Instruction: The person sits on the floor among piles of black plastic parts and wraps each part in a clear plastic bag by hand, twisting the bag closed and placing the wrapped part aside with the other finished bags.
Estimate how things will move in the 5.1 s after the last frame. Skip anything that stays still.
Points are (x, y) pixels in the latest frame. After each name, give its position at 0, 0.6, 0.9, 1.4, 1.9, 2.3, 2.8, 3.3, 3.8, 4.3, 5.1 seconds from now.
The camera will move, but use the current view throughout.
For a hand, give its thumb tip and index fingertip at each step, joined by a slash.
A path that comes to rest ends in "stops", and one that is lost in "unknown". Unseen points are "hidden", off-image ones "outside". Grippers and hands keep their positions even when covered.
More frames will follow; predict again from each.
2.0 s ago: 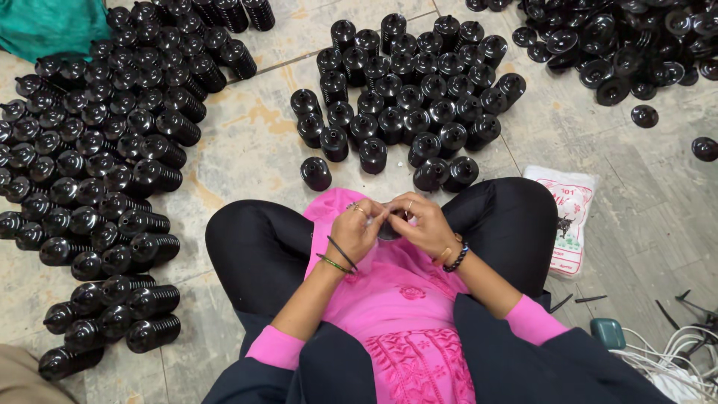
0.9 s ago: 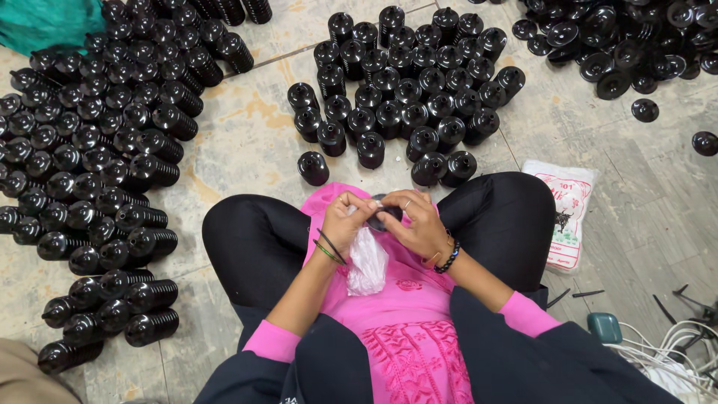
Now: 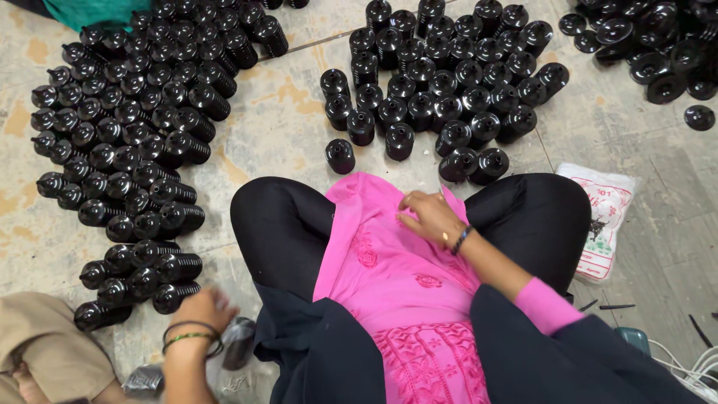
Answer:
black ribbed plastic part: (398, 141) (414, 149) (415, 160) stops
clear plastic bag: hidden (350, 199) (316, 223) (322, 217) (341, 193) (364, 243) (383, 201) (401, 196) (390, 207) (388, 193) (387, 235)
left hand: (239, 302)/(222, 300) (372, 170)/(349, 138) (368, 206)/(357, 195) (360, 210)/(360, 206) (373, 203)/(378, 199) (378, 182)/(388, 166) (349, 162)/(351, 151) (346, 179)/(357, 169) (374, 176)/(381, 176) (348, 169)/(364, 163) (384, 175)/(370, 189)
right hand: (400, 219)/(402, 209) (408, 167)/(412, 140) (426, 224)/(443, 213) (465, 220)/(490, 207) (540, 258)/(543, 248) (458, 192)/(465, 177) (400, 164)/(405, 144) (423, 210)/(428, 197) (426, 203)/(403, 184) (421, 200)/(433, 198) (408, 177)/(401, 175)

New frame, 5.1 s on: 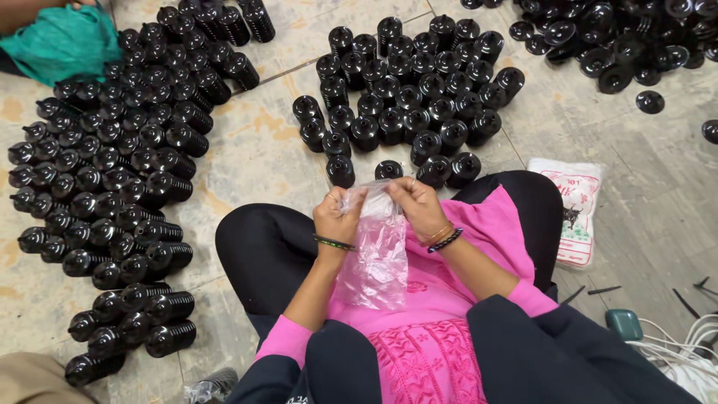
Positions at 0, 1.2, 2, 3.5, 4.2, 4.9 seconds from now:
black ribbed plastic part: (388, 173) (388, 173) (389, 184) (376, 203) (397, 230) (397, 233)
clear plastic bag: (374, 247) (378, 280) (388, 204) (374, 237) (382, 259) (379, 266)
left hand: (363, 189)/(351, 204) (361, 242)/(362, 253) (375, 176)/(373, 182) (374, 191)/(379, 196) (394, 221)/(381, 221) (385, 229)/(376, 227)
right hand: (387, 189)/(380, 188) (417, 246)/(417, 244) (387, 191)/(391, 182) (399, 237)/(392, 232) (398, 234)/(393, 208) (397, 239)/(400, 234)

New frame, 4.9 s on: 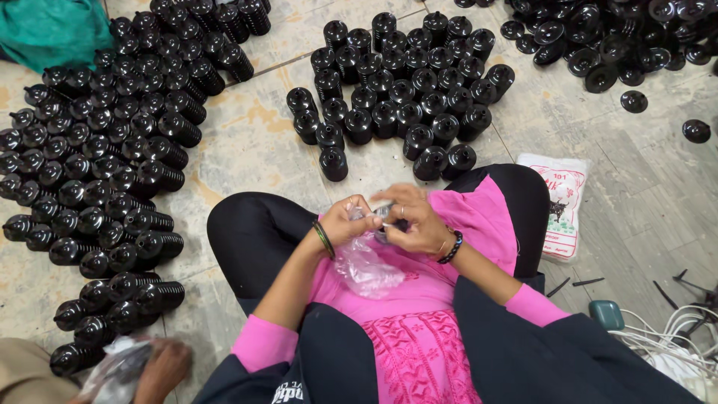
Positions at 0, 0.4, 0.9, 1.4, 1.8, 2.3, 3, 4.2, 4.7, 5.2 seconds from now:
black ribbed plastic part: (388, 220) (391, 239) (371, 197) (389, 198) (391, 229) (384, 226) (383, 230) (377, 219) (364, 214) (175, 328)
clear plastic bag: (370, 256) (377, 257) (361, 256) (354, 253) (380, 240) (369, 242) (373, 235) (364, 239) (359, 227) (168, 332)
left hand: (377, 220)/(368, 219) (377, 227)/(376, 219) (380, 206)/(370, 208) (371, 201)/(368, 200) (386, 210)/(380, 209) (379, 207)/(374, 209) (373, 223)/(377, 219) (374, 206)/(366, 210) (349, 202)/(344, 205) (172, 329)/(151, 334)
right hand: (389, 229)/(392, 224) (394, 220)/(395, 218) (391, 213)/(390, 205) (383, 220)/(389, 216) (395, 207)/(389, 199) (387, 217)/(389, 212) (387, 219)/(391, 216) (388, 202)/(387, 207) (380, 208)/(383, 206) (419, 180)/(422, 164)

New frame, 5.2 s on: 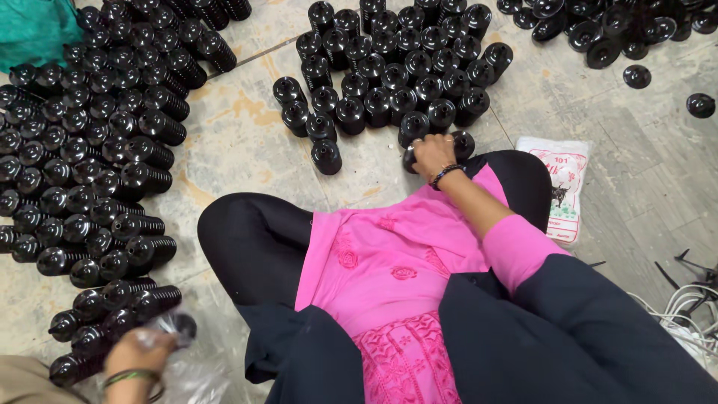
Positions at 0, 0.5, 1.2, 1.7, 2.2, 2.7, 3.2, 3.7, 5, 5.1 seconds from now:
black ribbed plastic part: (175, 330) (222, 335) stops
black ribbed plastic part: (417, 158) (370, 167) (370, 167) (370, 167) (370, 167) (376, 172) (382, 163) (374, 168) (383, 216) (381, 228)
clear plastic bag: (168, 334) (220, 338) stops
clear plastic bag: hidden (290, 225) (366, 200) (371, 212) (381, 271) (367, 184) (384, 178) (375, 182) (356, 250) (361, 247)
left hand: (172, 331)/(151, 337) (259, 192)/(268, 175) (356, 175)/(349, 161) (356, 175)/(359, 195) (358, 267)/(350, 284) (356, 173)/(356, 177) (359, 148)/(368, 151) (356, 169)/(356, 178) (377, 208)/(371, 209) (375, 207)/(368, 206)
right hand: (415, 167)/(417, 150) (329, 193)/(323, 171) (379, 171)/(376, 164) (387, 175)/(383, 180) (421, 261)/(416, 263) (377, 153)/(379, 159) (378, 171)/(376, 159) (405, 198)/(406, 195) (379, 215)/(373, 202) (378, 209)/(373, 203)

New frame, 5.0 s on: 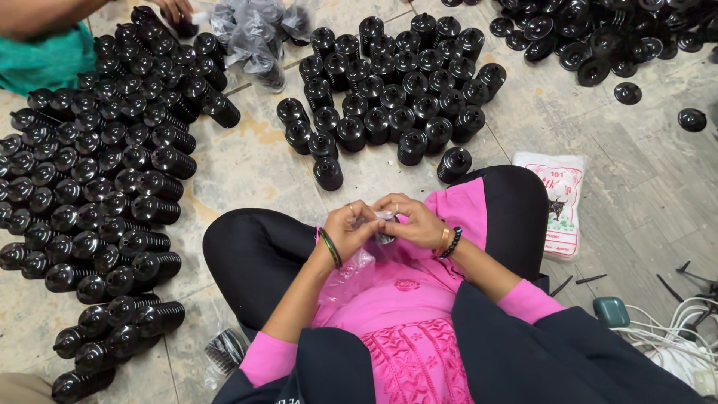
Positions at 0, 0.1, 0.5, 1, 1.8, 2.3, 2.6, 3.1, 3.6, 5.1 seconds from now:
black ribbed plastic part: (385, 230) (384, 242) (384, 213) (390, 241) (368, 200) (371, 199) (376, 206) (369, 199) (362, 199) (370, 218)
clear plastic bag: (359, 264) (364, 261) (373, 235) (390, 243) (385, 239) (379, 229) (385, 229) (381, 227) (388, 249) (367, 234)
left hand: (379, 223)/(374, 223) (377, 221)/(370, 220) (372, 213)/(365, 216) (378, 225)/(375, 226) (371, 202)/(365, 204) (374, 201)/(368, 203) (374, 208)/(370, 208) (371, 199)/(364, 201) (364, 200)/(358, 203) (373, 214)/(368, 216)
right hand: (382, 229)/(375, 216) (380, 224)/(375, 217) (384, 223)/(383, 218) (390, 222)/(388, 222) (379, 215)/(374, 193) (381, 207)/(379, 198) (386, 207)/(388, 213) (382, 205)/(381, 202) (380, 206)/(378, 192) (381, 217)/(382, 211)

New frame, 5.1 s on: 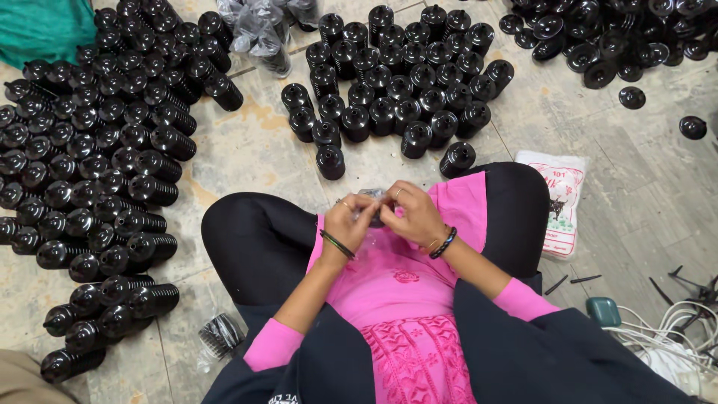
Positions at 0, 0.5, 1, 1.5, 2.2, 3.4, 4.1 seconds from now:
black ribbed plastic part: (374, 208) (385, 226) (379, 216) (252, 258) hidden hidden hidden
black ribbed plastic part: (457, 159) (457, 159) (457, 159) (461, 156) (367, 175) stops
clear plastic bag: (368, 224) (381, 229) (362, 240) (262, 264) hidden hidden hidden
clear plastic bag: hidden hidden hidden hidden (313, 202) (367, 207) (380, 291)
left hand: (375, 205)/(370, 206) (381, 214)/(378, 212) (373, 203)/(366, 205) (236, 275)/(223, 274) (298, 187)/(305, 175) (353, 187)/(355, 197) (344, 303)/(331, 306)
right hand: (382, 208)/(385, 202) (389, 210)/(389, 208) (384, 212)/(382, 205) (421, 162)/(428, 151) (339, 198)/(330, 173) (383, 184)/(381, 191) (434, 302)/(436, 303)

